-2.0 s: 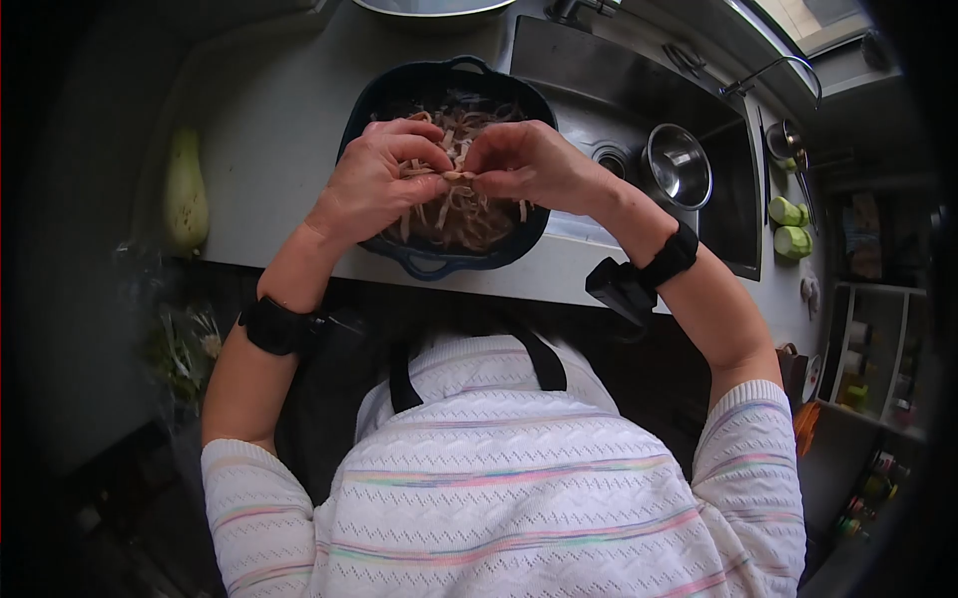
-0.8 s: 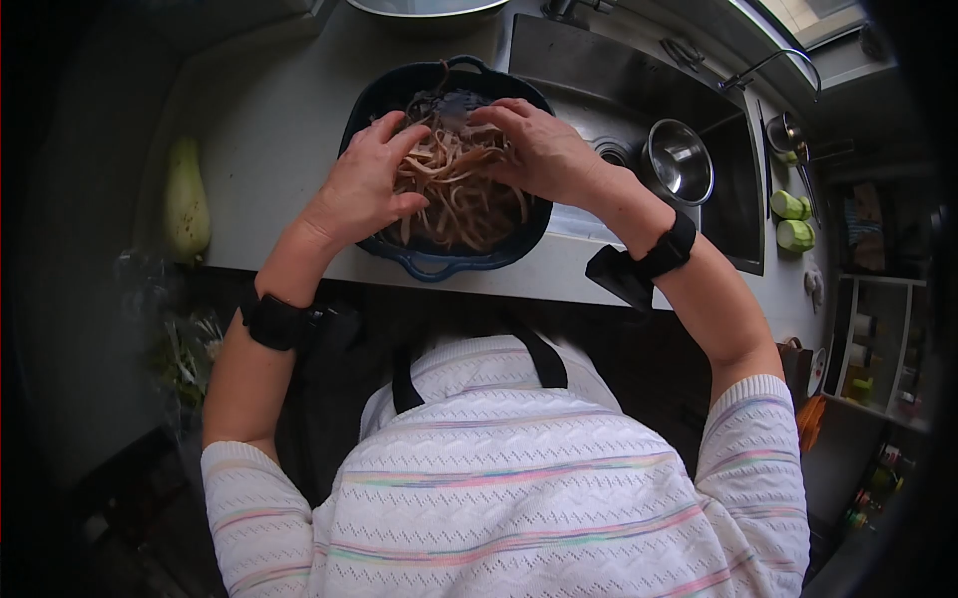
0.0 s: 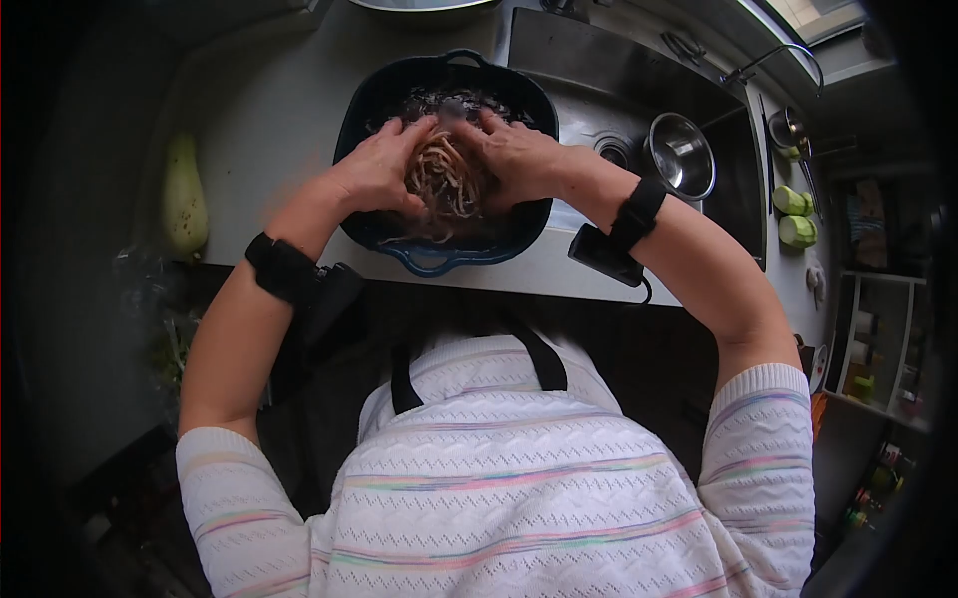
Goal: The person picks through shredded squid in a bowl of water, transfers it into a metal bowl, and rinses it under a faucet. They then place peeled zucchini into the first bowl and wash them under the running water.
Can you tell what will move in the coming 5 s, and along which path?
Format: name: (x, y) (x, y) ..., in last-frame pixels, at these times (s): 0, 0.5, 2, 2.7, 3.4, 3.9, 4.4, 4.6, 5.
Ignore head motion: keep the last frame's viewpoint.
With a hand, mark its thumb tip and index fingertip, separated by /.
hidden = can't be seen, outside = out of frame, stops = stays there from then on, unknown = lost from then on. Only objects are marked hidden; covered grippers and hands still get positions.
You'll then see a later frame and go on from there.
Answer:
bunch of shredded squid: (445, 173) (444, 160) (465, 182) (436, 154) (448, 91) (658, 130) (658, 147) (653, 149) (649, 146)
round metal bowl: (678, 155) (678, 155) (678, 155) (671, 159) (630, 135) (624, 124) (649, 140) stops
left hand: (416, 201)/(432, 120) (405, 175)/(422, 119) (476, 201)/(466, 155) (476, 135)/(456, 101) (533, 74)/(497, 25) (665, 134)/(652, 87) (552, 129)/(545, 125) (530, 157)/(515, 153) (523, 168)/(512, 165)
right hand: (498, 207)/(458, 127) (493, 165)/(463, 112) (686, 108)/(667, 99) (698, 179)/(702, 188) (678, 148)/(669, 148) (674, 140)/(663, 140) (682, 154)/(675, 154) stops

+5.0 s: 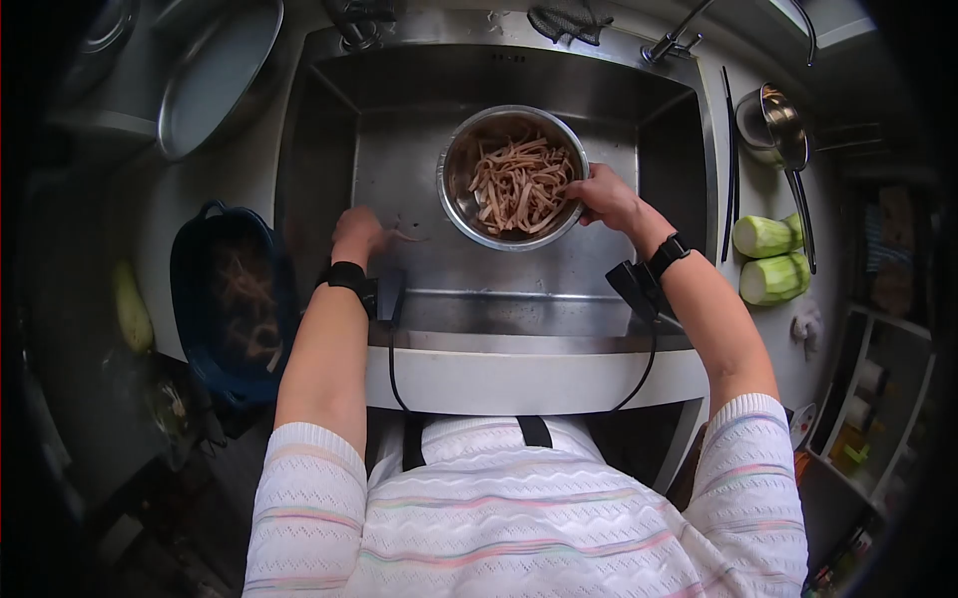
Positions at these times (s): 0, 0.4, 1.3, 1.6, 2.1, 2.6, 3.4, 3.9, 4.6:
bunch of shredded squid: (521, 185) (510, 189) (459, 215) stops
round metal bowl: (513, 178) (502, 182) (479, 192) stops
left hand: (375, 234)/(369, 228) (418, 208)/(415, 203) (292, 334)/(285, 259) (279, 318)/(289, 297) (229, 299)/(230, 284) (271, 263)/(277, 248) (254, 306)/(258, 296) (251, 347)/(250, 318) (245, 352)/(248, 344)
right hand: (564, 187)/(559, 185) (551, 190)/(549, 189) (532, 203)/(539, 189) (525, 204)/(527, 195) (533, 194)/(533, 187) (524, 194)/(519, 187) (531, 204)/(528, 199) (460, 230)/(468, 212) (255, 330)/(252, 316)

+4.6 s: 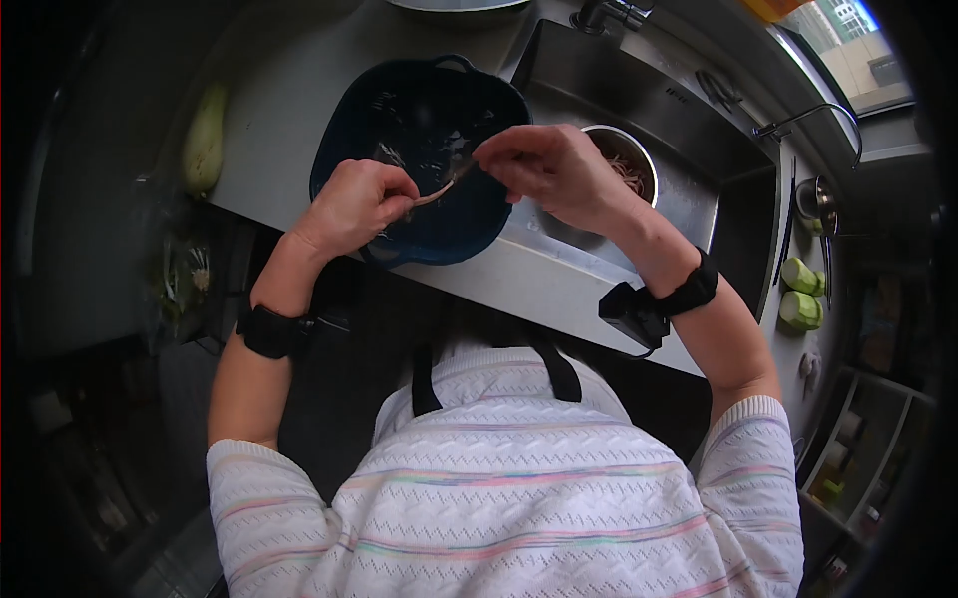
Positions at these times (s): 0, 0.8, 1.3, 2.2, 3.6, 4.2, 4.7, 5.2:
left hand: (408, 208)/(411, 203) (350, 181)/(352, 176) (356, 175)/(368, 167) (369, 185)/(374, 174) (389, 207)/(394, 201) (453, 199)/(455, 195) (473, 223)/(473, 219) (516, 162)/(521, 157)
right hand: (494, 170)/(481, 160) (424, 169)/(429, 179) (405, 177)/(399, 180) (456, 162)/(455, 164) (634, 193)/(626, 186) (688, 145)/(680, 143) (674, 26)/outside (678, 65)/(672, 39)

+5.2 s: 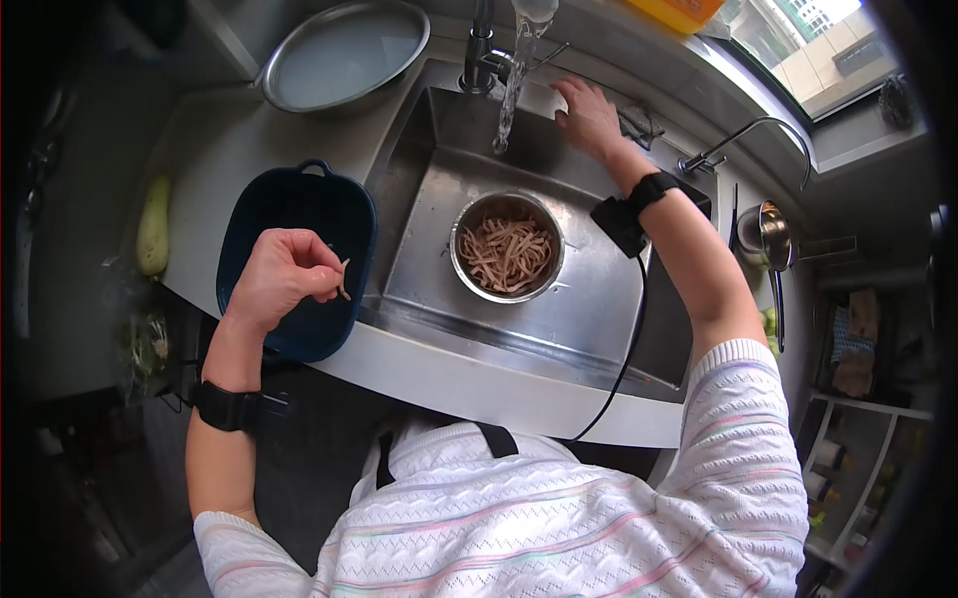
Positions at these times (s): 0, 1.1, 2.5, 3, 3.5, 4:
bunch of shredded squid: (506, 254) (472, 244) (476, 241) (473, 241) (475, 244) (500, 238)
left hand: (336, 280)/(341, 275) (420, 317)/(422, 310) (414, 314)/(417, 310) (416, 313)/(420, 311) (427, 292)/(431, 285) (481, 162)/(494, 165)
right hand: (564, 115)/(557, 85) (475, 249)/(461, 218) (482, 241)/(480, 204) (474, 233)/(478, 203) (477, 206)/(484, 191) (482, 171)/(476, 178)

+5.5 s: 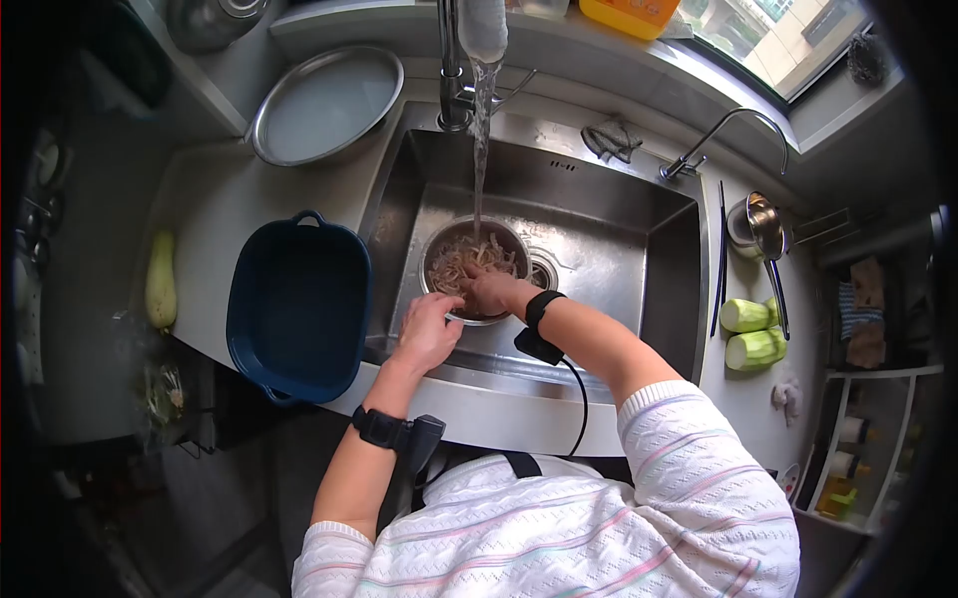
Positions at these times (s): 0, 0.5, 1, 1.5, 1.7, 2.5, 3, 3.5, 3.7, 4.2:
dark blue plastic basin: (299, 309) (299, 309) (299, 309) (299, 309) (299, 309) (299, 309) (319, 284) (418, 247) (458, 221) (464, 204)
bunch of shredded squid: (469, 268) (470, 272) (467, 273) (463, 278) (463, 278) (457, 276) (573, 288) (686, 362) (700, 392) (748, 433)
round metal bowl: (474, 271) (474, 271) (474, 271) (474, 271) (474, 271) (478, 273) (556, 278) (672, 348) (691, 381) (744, 427)
left hand: (459, 322)/(459, 302) (451, 334)/(452, 315) (448, 347)/(450, 329) (430, 365)/(434, 345) (414, 383)/(419, 362) (273, 371)/(278, 365) (267, 342)/(268, 321) (355, 243)/(376, 204) (400, 221)/(426, 166) (402, 205)/(415, 152)
right hand: (478, 296)/(463, 272) (484, 302)/(467, 286) (478, 303)/(462, 281) (518, 120)/(521, 99) (490, 112)/(498, 84) (516, 287)/(513, 281) (595, 315)/(588, 307) (684, 400)/(683, 397) (696, 431)/(696, 429) (732, 475)/(735, 475)

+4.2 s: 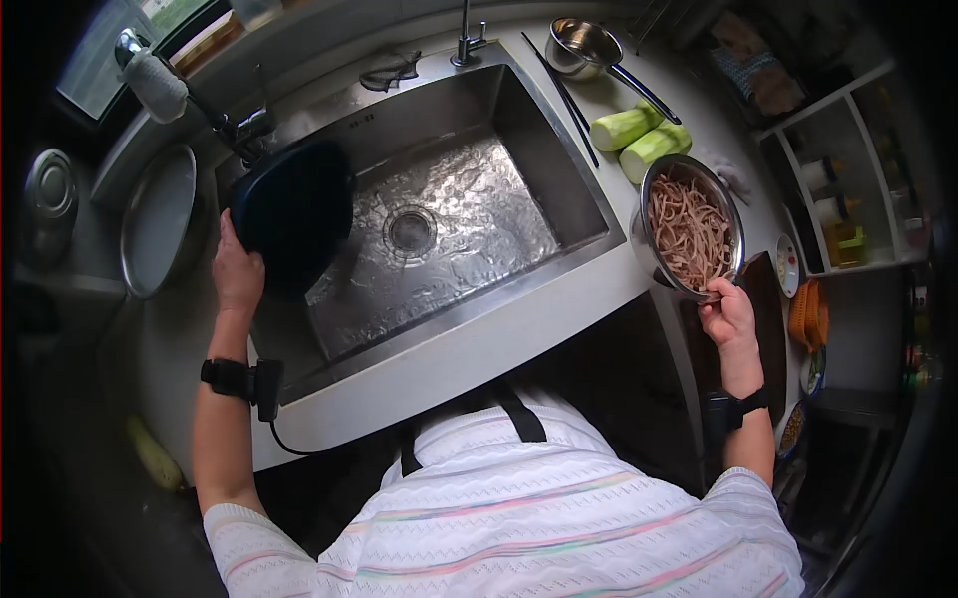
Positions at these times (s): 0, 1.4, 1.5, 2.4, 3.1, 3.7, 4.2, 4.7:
dark blue plastic basin: (292, 214) (214, 346) (215, 338) (333, 244) (355, 252) stops
bunch of shredded squid: (690, 232) (709, 201) stops
round metal bowl: (687, 229) (705, 205) stops
long peeled zucchini piece: (624, 126) (624, 126) (624, 126) (624, 126) (599, 119) (347, 253) (341, 259) (345, 267)
left hand: (244, 252)/(224, 206) (193, 423)/(180, 410) (190, 416)/(178, 404) (292, 279)/(285, 261) (310, 303)/(284, 284) (360, 258)/(339, 232) (347, 254)/(345, 246) (352, 268)/(338, 259)
right hand: (709, 281)/(712, 280) (342, 218)/(340, 215) (358, 215)/(359, 210) (703, 184)/(703, 176) (595, 141)/(581, 105) (295, 199)/(336, 196) (483, 129)/(480, 142) (633, 146)/(666, 136)

